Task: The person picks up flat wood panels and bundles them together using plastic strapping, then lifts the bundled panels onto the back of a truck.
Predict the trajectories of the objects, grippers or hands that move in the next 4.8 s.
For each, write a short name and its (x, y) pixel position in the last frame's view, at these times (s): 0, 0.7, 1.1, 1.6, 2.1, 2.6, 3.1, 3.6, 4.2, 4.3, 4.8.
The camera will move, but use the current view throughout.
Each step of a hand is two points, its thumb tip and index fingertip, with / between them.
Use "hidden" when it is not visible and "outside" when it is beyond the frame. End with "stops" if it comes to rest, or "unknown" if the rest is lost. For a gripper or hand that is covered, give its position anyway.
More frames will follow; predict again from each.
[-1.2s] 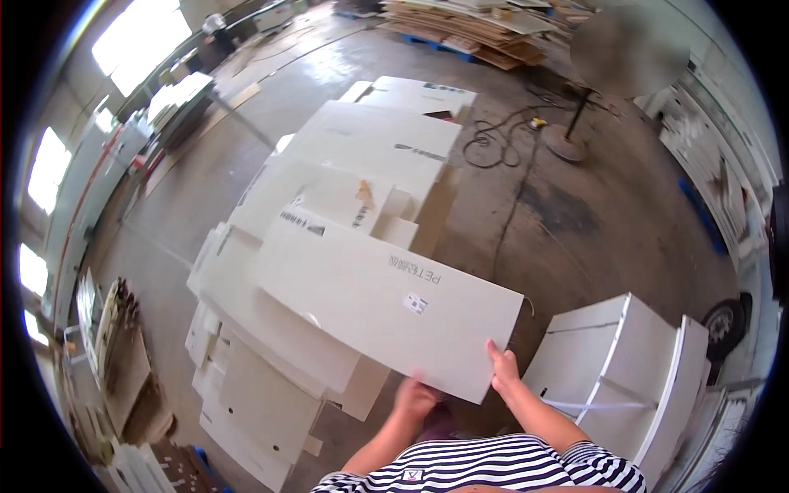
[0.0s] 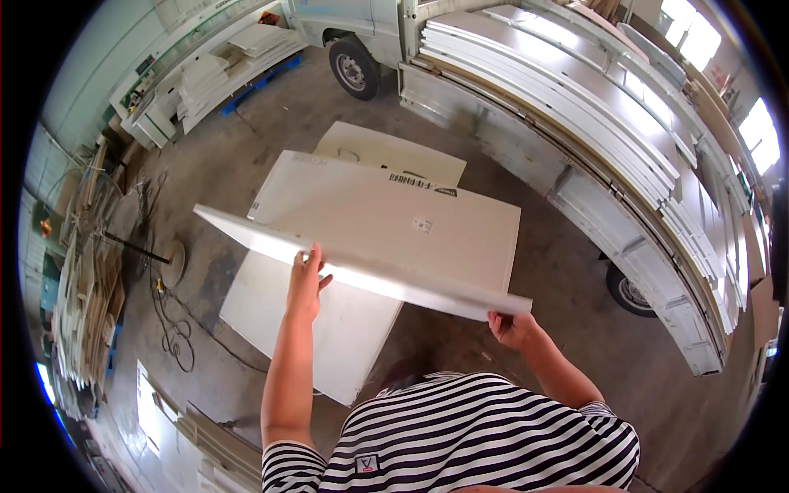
white rectangular wood panel: (364, 271) (369, 226) (373, 209) (377, 215) (357, 207) (358, 207) (384, 203) stops
white plastic strap: (309, 333) (309, 333) (309, 333) (309, 333) (309, 333) (309, 333) (299, 355) (249, 182) (306, 194) (312, 182) (308, 197)
left hand: (314, 250)/(318, 252) (354, 276)/(356, 276) (360, 263)/(359, 268) (404, 284)/(395, 290) (346, 254)/(332, 274) (328, 264)/(321, 277) (267, 392)/(270, 390) (276, 217)/(274, 199) (202, 312)/(193, 304) (187, 308)/(174, 295) (213, 257)/(198, 263)
right hand: (501, 301)/(493, 306) (483, 219)/(497, 199) (455, 196)/(472, 205) (462, 206)/(479, 216) (370, 172)/(380, 164) (375, 187)/(382, 175) (447, 175)/(448, 176) (307, 211)/(291, 205) (393, 128)/(394, 130) (403, 124)/(405, 128) (374, 165)/(377, 170)

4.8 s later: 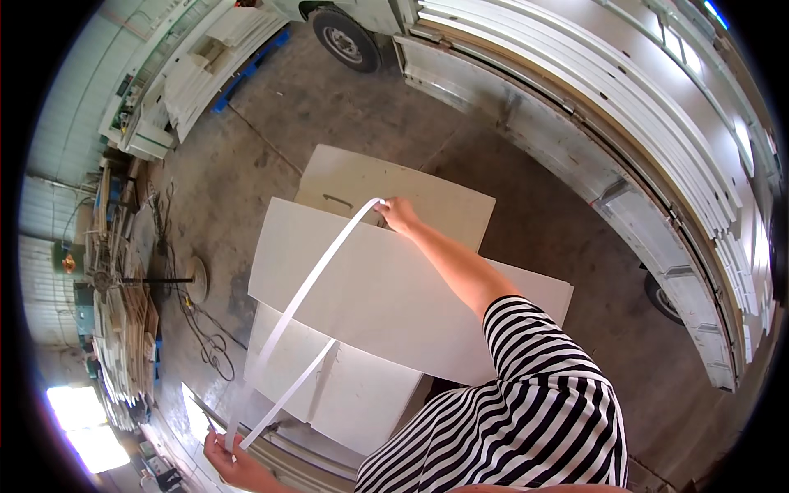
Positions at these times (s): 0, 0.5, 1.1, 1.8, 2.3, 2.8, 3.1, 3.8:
white rectangular wood panel: (394, 290) (394, 290) (392, 292) (434, 286) (424, 289) (393, 291) (362, 275) (291, 312)
white plastic strap: (293, 306) (338, 297) (350, 268) stops
white plastic strap: hidden hidden hidden hidden hidden hidden (330, 363) (239, 378)
left hand: (221, 435)/(211, 429) (295, 401)/(281, 391) (394, 380)/(383, 371) (415, 370)/(411, 362) (452, 362)/(452, 358) (399, 369)/(406, 365) (318, 416)/(328, 428) (289, 379)/(280, 360)
right hand: (378, 202)/(383, 203) (475, 221)/(481, 220) (529, 271)/(543, 261) (549, 302)/(550, 311) (551, 308)/(541, 315) (548, 299)/(535, 299) (493, 277)/(493, 279) (348, 369)/(321, 360)

